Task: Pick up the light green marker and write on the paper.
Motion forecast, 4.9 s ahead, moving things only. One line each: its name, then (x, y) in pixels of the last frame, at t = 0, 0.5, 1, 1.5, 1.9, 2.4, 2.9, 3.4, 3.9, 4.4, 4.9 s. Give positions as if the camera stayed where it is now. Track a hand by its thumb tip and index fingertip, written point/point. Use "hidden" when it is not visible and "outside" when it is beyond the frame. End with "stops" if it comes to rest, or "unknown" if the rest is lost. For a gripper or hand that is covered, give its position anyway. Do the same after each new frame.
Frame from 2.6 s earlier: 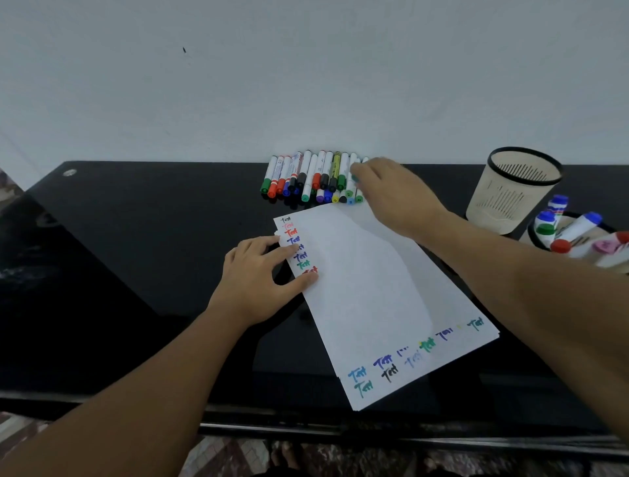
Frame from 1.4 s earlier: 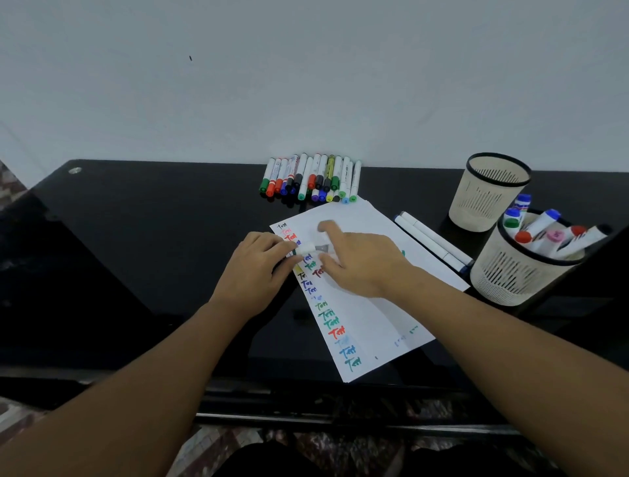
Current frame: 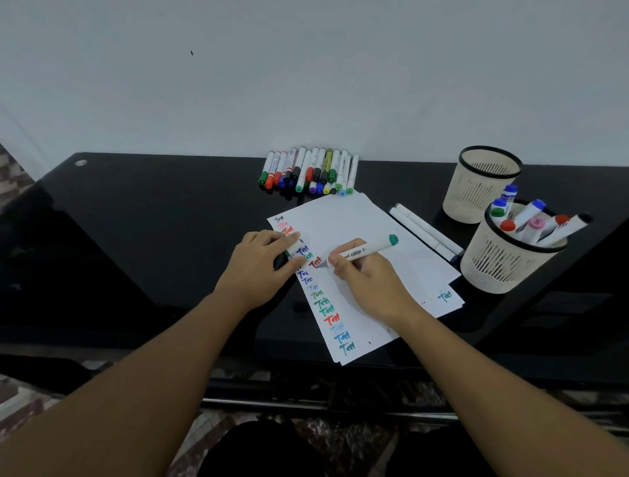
white marker with teal-green end: (360, 252) (357, 253) (362, 251) (362, 252) (363, 251) (362, 251) (347, 244) (342, 245) (330, 246) (325, 245) (347, 220)
white marker cap with teal-green tip: (294, 248) (294, 247) (295, 247) (294, 248) (294, 248) (294, 248) (288, 247) (286, 240) (292, 245) (302, 242) (336, 214)
left hand: (299, 256)/(294, 231) (300, 255)/(293, 229) (299, 255)/(294, 230) (300, 255)/(294, 229) (300, 256)/(294, 230) (299, 256)/(288, 228) (286, 250)/(288, 239) (283, 246)/(285, 235) (285, 251)/(290, 238) (294, 256)/(289, 216) (310, 267)/(293, 240)
right hand: (334, 254)/(331, 259) (333, 255)/(330, 259) (337, 253)/(335, 261) (337, 253)/(337, 261) (339, 252)/(338, 260) (338, 251)/(337, 258) (349, 265)/(337, 217) (339, 245)/(333, 235) (325, 245)/(317, 239) (315, 245)/(307, 220) (353, 226)/(334, 207)

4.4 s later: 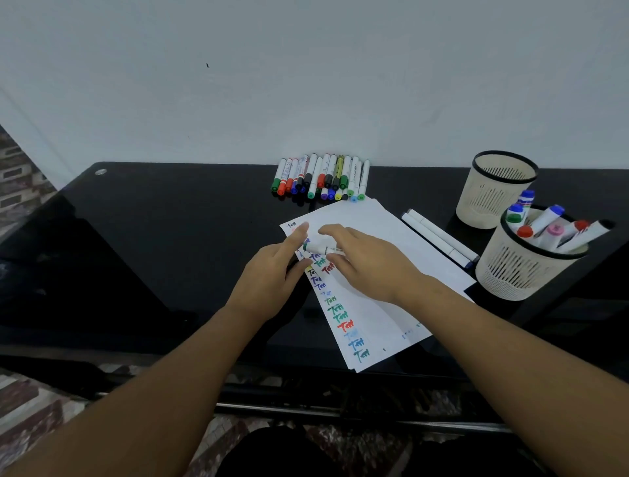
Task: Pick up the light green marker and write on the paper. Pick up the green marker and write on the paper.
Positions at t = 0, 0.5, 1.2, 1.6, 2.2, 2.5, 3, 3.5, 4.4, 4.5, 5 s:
white marker with teal-green end: (339, 252) (363, 228) (421, 217) (421, 231) (418, 223) hidden hidden hidden (427, 244) stops
white marker with bright green end: (365, 180) (365, 180) (365, 180) (365, 180) (365, 180) (365, 180) (365, 180) (362, 176) (345, 238) (345, 242) (358, 234)
white marker cap with teal-green tip: (316, 249) (350, 221) (410, 205) (408, 222) (409, 217) hidden hidden hidden (404, 221) stops
white marker cap with bright green tip: (362, 194) (362, 194) (362, 194) (362, 194) (362, 194) (362, 194) (362, 194) (349, 209) (325, 237) (322, 242) (302, 245)
left hand: (308, 262)/(303, 223) (323, 274)/(306, 247) (323, 274)/(306, 243) (324, 273)/(306, 245) (324, 271)/(307, 243) (324, 269)/(308, 242) (323, 267)/(308, 242) (322, 266)/(307, 243) (311, 259)/(299, 226) (311, 259)/(302, 227) (298, 252)/(296, 240)
right hand: (328, 252)/(320, 227) (366, 233)/(347, 214) (416, 224)/(410, 190) (419, 234)/(425, 226) (416, 230)/(424, 212) (384, 211)/(377, 198) (387, 199)/(363, 190) (370, 194)/(360, 188) (334, 235)/(330, 231) (329, 238)/(328, 235) (344, 243)/(336, 227)

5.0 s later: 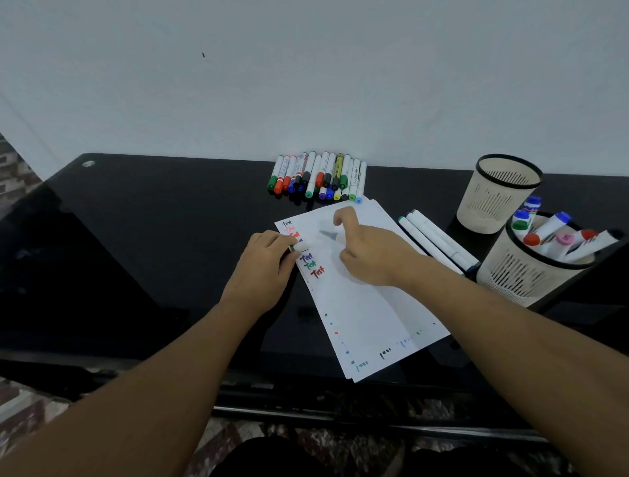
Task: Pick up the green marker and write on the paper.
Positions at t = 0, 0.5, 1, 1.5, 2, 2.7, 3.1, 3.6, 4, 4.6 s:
white marker with bright green end: (358, 236) (349, 245) (370, 271) (365, 270) (362, 269) (367, 270) (367, 269) (367, 270) (373, 274) (366, 251)
left hand: (295, 253)/(293, 240) (298, 257)/(302, 240) (299, 258)/(301, 250) (299, 258)/(301, 249) (300, 258)/(301, 249) (300, 257)/(300, 248) (300, 257)/(301, 248) (300, 258)/(301, 250) (293, 257)/(300, 245) (294, 253)/(293, 239)
right hand: (343, 245)/(335, 228) (353, 252)/(347, 240) (335, 273)/(338, 269) (332, 270)/(337, 277) (331, 272)/(331, 277) (338, 272)/(337, 277) (340, 270)/(340, 274) (340, 271)/(343, 275) (348, 263)/(343, 257) (356, 234)/(356, 206)

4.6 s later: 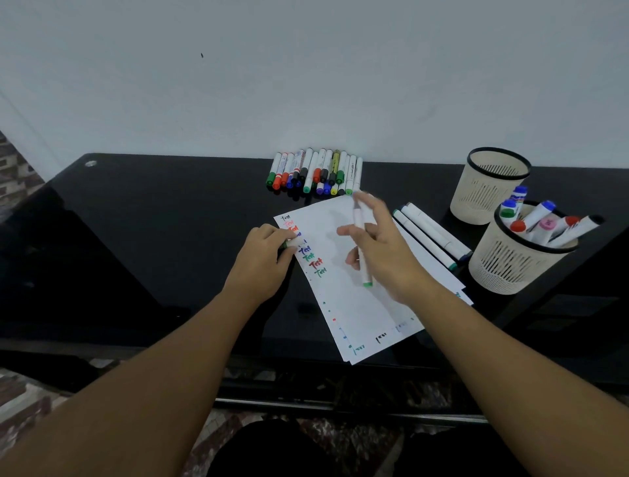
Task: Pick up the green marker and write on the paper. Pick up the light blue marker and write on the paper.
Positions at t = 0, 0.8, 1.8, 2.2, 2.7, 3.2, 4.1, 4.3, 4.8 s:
white marker with bright green end: (362, 241) (340, 243) (330, 233) (326, 228) (329, 219) (386, 217) (585, 168) (562, 189) (537, 215)
white marker cap with bright green tip: (293, 242) (303, 241) (310, 228) (314, 222) (320, 211) (430, 213) hidden hidden hidden
left hand: (293, 245)/(292, 232) (296, 246)/(300, 233) (309, 256)/(295, 236) (309, 256)/(295, 237) (309, 256)/(295, 238) (327, 260)/(308, 227) (343, 286)/(323, 247) stops
right hand: (351, 225)/(352, 199) (330, 239)/(322, 234) (332, 235)/(307, 205) (332, 230)/(313, 202) (336, 229)/(317, 194) (378, 221)/(388, 219) (579, 170)/(586, 175) (549, 197)/(563, 202) (537, 182)/(536, 190)

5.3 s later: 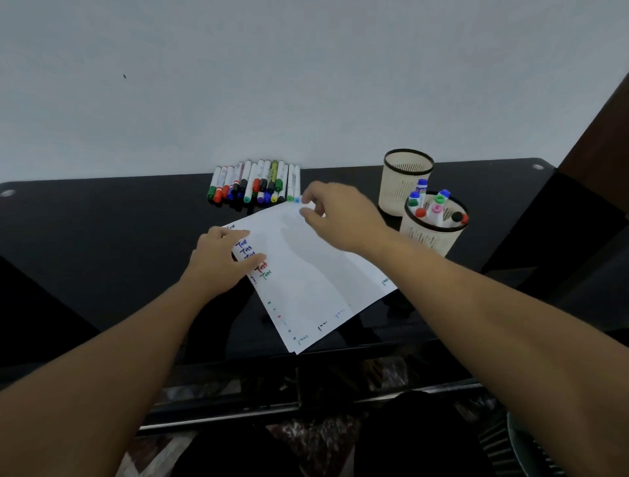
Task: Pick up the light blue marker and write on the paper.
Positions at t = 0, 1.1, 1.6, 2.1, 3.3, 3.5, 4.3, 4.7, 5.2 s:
white marker with light blue end: (297, 184) (297, 184) (287, 182) (283, 223) (306, 237) (306, 241) (320, 247) (308, 259) (307, 263)
white marker cap with light blue tip: (297, 198) (297, 198) (285, 197) (266, 222) (236, 244) (238, 245) stops
left hand: (262, 255)/(246, 232) (261, 252)/(247, 233) (261, 252)/(246, 233) (257, 248)/(239, 223) (241, 245)/(236, 239) (244, 245)/(234, 226) (256, 267)/(257, 251) stops
right hand: (304, 206)/(305, 201) (310, 203)/(289, 197) (294, 198)/(285, 190) (270, 221)/(268, 216) (294, 221)/(283, 223) (307, 229)/(280, 224) (292, 245)/(289, 244) (277, 262)/(281, 259) (280, 267)/(282, 273)

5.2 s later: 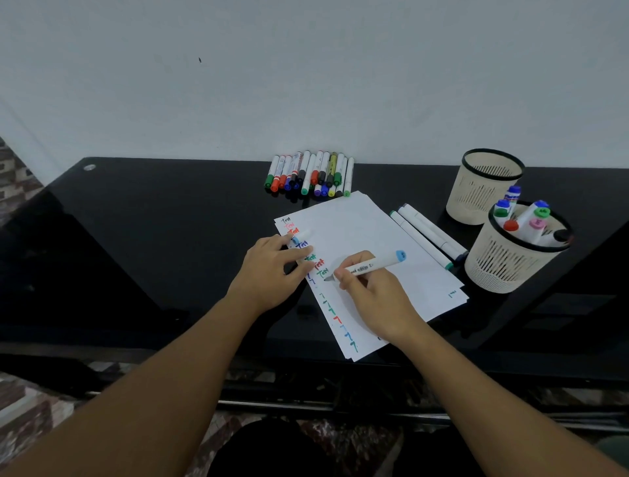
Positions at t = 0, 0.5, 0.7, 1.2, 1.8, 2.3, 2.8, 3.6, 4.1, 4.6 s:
white marker with light blue end: (368, 267) (364, 268) (367, 266) (370, 264) (371, 264) (373, 263) (370, 276) (362, 259) (361, 246) (352, 253)
white marker cap with light blue tip: (300, 237) (301, 237) (302, 235) (302, 236) (301, 236) (301, 236) (297, 240) (299, 243) (313, 243) (325, 250)
left hand: (309, 261)/(310, 246) (309, 261)/(310, 247) (309, 262)/(310, 246) (309, 261)/(310, 246) (308, 262)/(309, 246) (309, 260)/(310, 245) (297, 250)/(291, 231) (304, 246)/(307, 237) (311, 246)/(314, 235) (318, 255)/(321, 237)
right hand: (340, 267)/(341, 274) (337, 269)/(338, 272) (340, 267)/(340, 271) (342, 265)/(344, 271) (344, 265)/(347, 270) (346, 263)/(348, 268) (351, 265)/(344, 256) (354, 244)/(371, 225) (364, 245)/(352, 236) (347, 255)/(342, 237)

